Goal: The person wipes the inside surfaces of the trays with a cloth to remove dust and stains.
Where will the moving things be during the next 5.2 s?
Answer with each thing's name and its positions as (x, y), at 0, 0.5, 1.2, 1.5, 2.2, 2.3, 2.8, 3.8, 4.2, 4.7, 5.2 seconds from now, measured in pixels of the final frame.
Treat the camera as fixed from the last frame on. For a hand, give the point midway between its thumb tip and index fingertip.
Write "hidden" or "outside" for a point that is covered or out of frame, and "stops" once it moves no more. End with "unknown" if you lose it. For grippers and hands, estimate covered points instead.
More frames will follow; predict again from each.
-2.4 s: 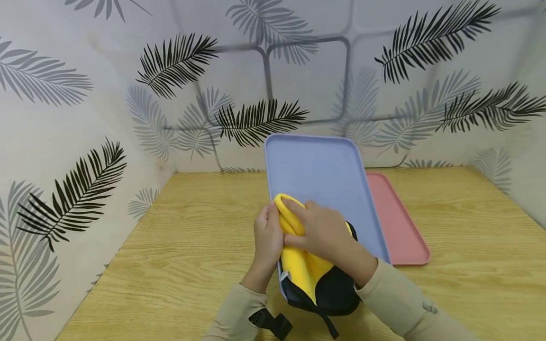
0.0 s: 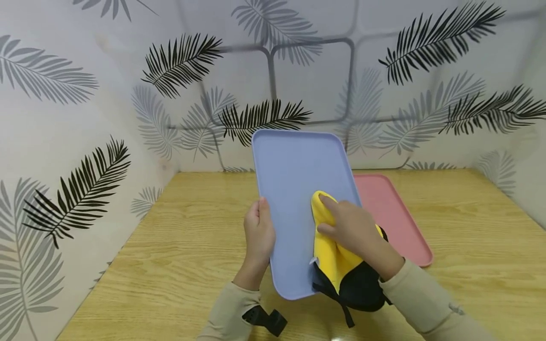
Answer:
yellow and black cloth: (346, 256) (330, 264) (313, 279) (314, 280) (328, 268) (332, 268) (358, 264) (355, 270) (339, 278) (321, 289) (316, 296)
right hand: (319, 209) (303, 217) (285, 234) (284, 232) (303, 220) (307, 219) (332, 216) (331, 220) (312, 227) (291, 238) (284, 253)

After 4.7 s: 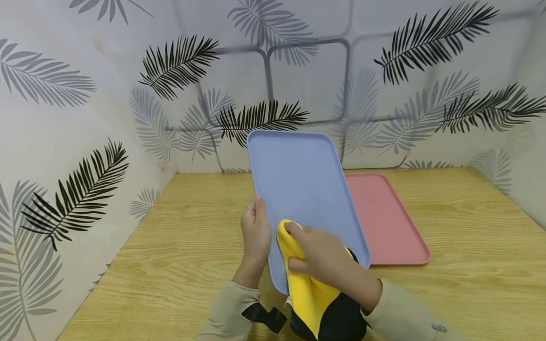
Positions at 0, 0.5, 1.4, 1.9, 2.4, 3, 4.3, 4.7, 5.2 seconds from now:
blue plastic tray: (305, 206) (305, 206) (305, 205) (302, 203) (296, 205) (291, 207) (249, 217) (251, 221) (252, 223)
yellow and black cloth: (318, 288) (314, 295) (316, 296) (329, 291) (344, 285) (367, 279) (377, 273) stops
left hand: (265, 203) (265, 204) (266, 202) (264, 201) (259, 199) (257, 199) (213, 198) (217, 201) (219, 202)
right hand: (289, 238) (281, 252) (285, 253) (297, 246) (315, 238) (338, 234) (351, 224) stops

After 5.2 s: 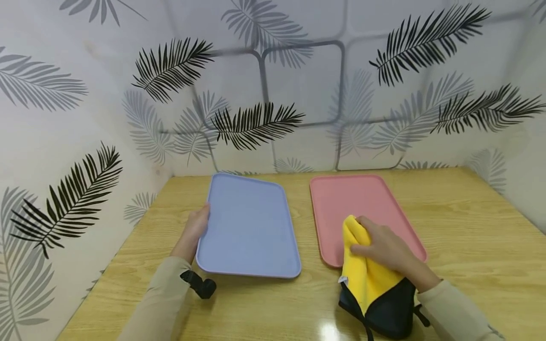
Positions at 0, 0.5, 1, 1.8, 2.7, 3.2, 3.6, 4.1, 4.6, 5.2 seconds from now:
blue plastic tray: (249, 225) (254, 225) (263, 225) (272, 226) stops
left hand: (215, 205) (220, 204) (232, 207) (239, 214) (253, 207) (305, 215) (307, 228) (315, 230) (315, 230) (319, 226)
right hand: (347, 229) (343, 230) (344, 231) (342, 233) (340, 236) stops

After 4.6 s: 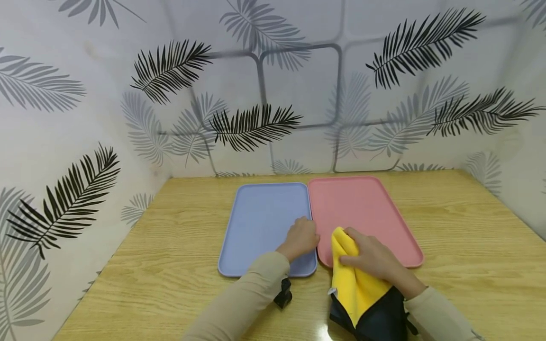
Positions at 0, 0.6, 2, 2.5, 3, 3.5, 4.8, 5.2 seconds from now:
pink plastic tray: (359, 221) (360, 220) (363, 226) (353, 227) (350, 226) (349, 232) (360, 241) (358, 241)
yellow and black cloth: (364, 288) (365, 289) (363, 283) (363, 272) (353, 251) (338, 234) (336, 208) (347, 207)
left hand: (312, 231) (316, 227) (320, 220) (310, 209) (307, 211) (302, 216) (307, 224) (303, 224)
right hand: (335, 239) (335, 240) (335, 231) (336, 220) (331, 202) (321, 186) (313, 161) (322, 162)

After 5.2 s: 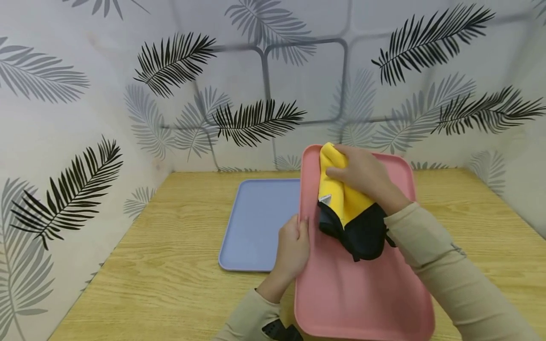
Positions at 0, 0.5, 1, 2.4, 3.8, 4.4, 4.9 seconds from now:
pink plastic tray: (362, 238) (357, 236) (348, 232) (354, 240) (359, 243) (345, 238) (340, 237)
yellow and black cloth: (351, 204) (368, 203) (387, 203) (358, 208) (357, 210) (384, 213) (392, 216)
left hand: (306, 220) (300, 217) (296, 214) (302, 218) (307, 221) (296, 216) (294, 216)
right hand: (326, 159) (343, 158) (363, 161) (334, 165) (334, 165) (358, 173) (365, 178)

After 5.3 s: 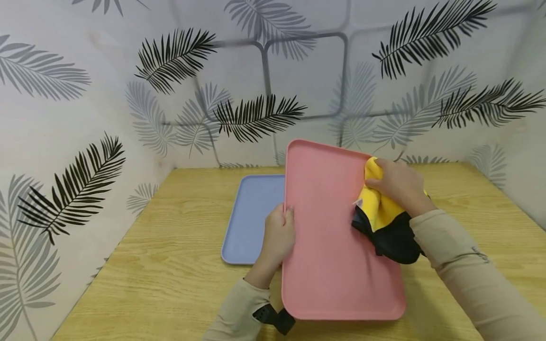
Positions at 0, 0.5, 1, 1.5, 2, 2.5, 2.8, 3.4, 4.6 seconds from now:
pink plastic tray: (340, 230) (344, 230) (349, 232) (350, 239) (349, 229) (337, 224) (332, 220) (331, 220) (343, 227)
yellow and black cloth: (388, 211) (365, 212) (339, 214) (334, 214) (342, 215) (372, 211) (389, 210) (369, 214) (327, 221)
right hand: (364, 171) (346, 169) (318, 172) (305, 172) (319, 172) (342, 173) (356, 173) (346, 173) (300, 178)

